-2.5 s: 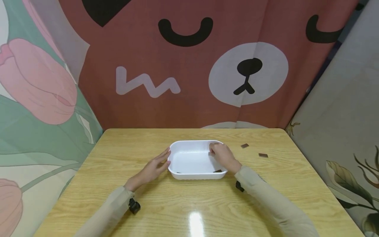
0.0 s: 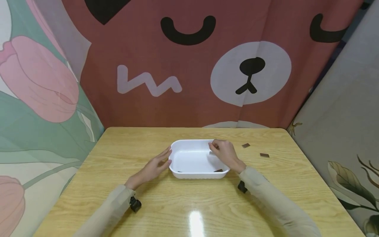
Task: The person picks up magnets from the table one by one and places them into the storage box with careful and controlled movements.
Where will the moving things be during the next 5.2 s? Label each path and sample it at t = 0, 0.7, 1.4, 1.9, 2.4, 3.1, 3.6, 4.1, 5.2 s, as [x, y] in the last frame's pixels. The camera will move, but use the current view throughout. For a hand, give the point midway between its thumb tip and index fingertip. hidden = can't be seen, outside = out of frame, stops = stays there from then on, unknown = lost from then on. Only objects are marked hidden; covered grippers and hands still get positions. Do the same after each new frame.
right hand: [211, 147] [213, 148] [215, 147] [217, 147] [218, 146] [220, 147] [222, 145] [226, 145] [232, 147]

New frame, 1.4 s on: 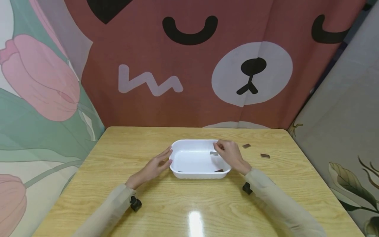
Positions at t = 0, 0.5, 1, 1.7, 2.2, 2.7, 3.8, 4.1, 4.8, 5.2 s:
right hand: [216, 147] [218, 147] [219, 147] [221, 147] [223, 145] [226, 146] [233, 147] [235, 148] [239, 148] [243, 148]

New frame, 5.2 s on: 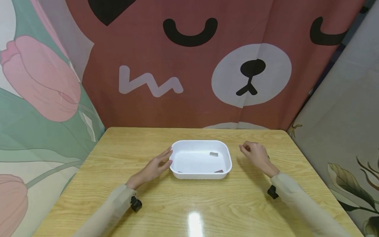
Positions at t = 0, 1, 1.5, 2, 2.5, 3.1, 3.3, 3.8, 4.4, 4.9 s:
right hand: [243, 149] [248, 150] [251, 151] [257, 153] [261, 154] [264, 157] stops

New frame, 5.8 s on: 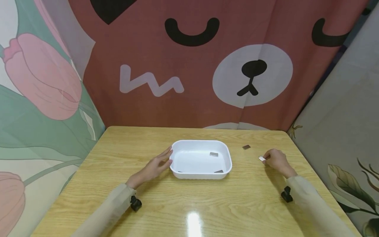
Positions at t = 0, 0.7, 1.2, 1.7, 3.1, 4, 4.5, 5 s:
small flat rectangular metallic magnet: [262, 159] [262, 160] [261, 160] [261, 160] [255, 158] [252, 156] [249, 155] [248, 154]
right hand: [266, 161] [265, 161] [265, 161] [265, 161] [260, 159] [256, 157] [254, 156] [252, 154]

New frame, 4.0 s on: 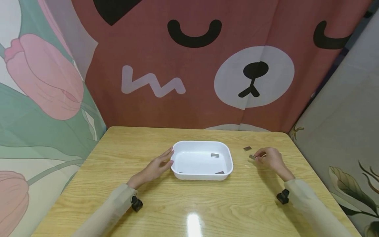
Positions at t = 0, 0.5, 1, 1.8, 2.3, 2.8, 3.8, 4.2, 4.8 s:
small flat rectangular metallic magnet: [253, 157] [251, 156] [249, 156] [245, 154] [243, 153] [241, 153] [234, 149] [229, 148] [225, 147]
right hand: [257, 158] [255, 157] [253, 156] [250, 155] [248, 154] [246, 153] [238, 150] [235, 149] [230, 148]

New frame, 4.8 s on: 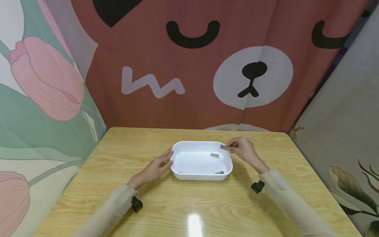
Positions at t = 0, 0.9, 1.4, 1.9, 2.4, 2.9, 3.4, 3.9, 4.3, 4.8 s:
small flat rectangular metallic magnet: [224, 147] [218, 151] [214, 152] [212, 153] [210, 155] [202, 162] stops
right hand: [229, 148] [223, 151] [219, 153] [217, 154] stops

